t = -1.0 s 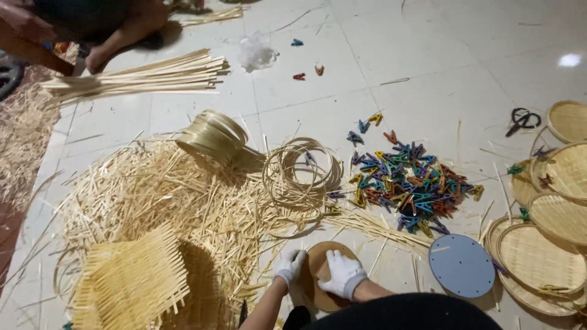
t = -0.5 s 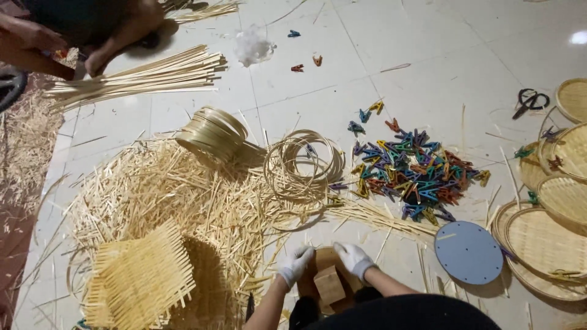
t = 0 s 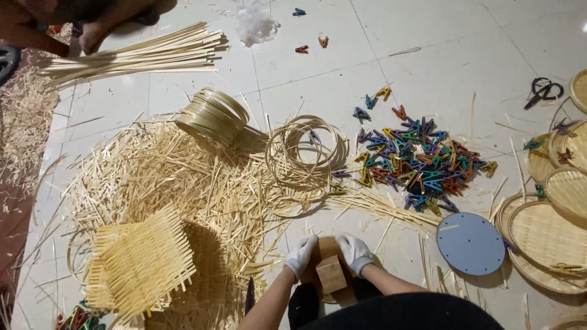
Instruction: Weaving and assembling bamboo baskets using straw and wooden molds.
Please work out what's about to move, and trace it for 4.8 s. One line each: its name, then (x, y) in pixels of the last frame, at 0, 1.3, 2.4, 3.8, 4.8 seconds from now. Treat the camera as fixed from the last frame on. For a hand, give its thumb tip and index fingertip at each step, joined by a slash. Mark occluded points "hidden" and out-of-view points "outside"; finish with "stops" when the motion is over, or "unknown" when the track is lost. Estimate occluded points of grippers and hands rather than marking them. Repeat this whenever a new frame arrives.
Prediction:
round wooden mold with block handle: (330, 270) (332, 269) (332, 271) (247, 248) (247, 248)
left hand: (315, 237)/(322, 242) (344, 288)/(336, 254) (344, 290)/(337, 256) (316, 252)/(314, 251) (306, 263)/(305, 262)
right hand: (337, 237)/(339, 242) (341, 236)/(343, 235) (340, 238)/(343, 238) (333, 244)/(334, 244) (365, 258)/(367, 252)

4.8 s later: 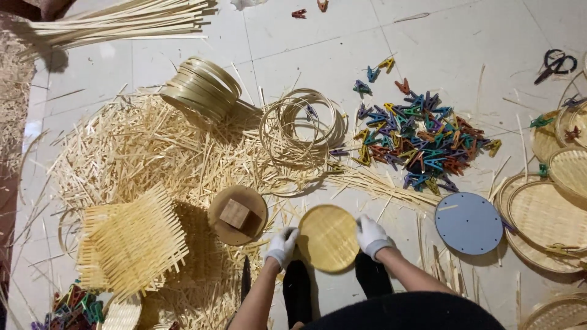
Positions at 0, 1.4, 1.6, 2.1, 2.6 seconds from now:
small round woven bamboo tray: (328, 238) (321, 259) (323, 260) (335, 254) (339, 256)
left hand: (298, 233)/(297, 232) (297, 238)/(296, 236) (299, 240)/(297, 240) (308, 259)/(294, 252) (311, 259)/(304, 257)
right hand: (357, 228)/(359, 223) (334, 232)/(339, 234) (328, 228)/(331, 230) (466, 285)/(478, 287) outside

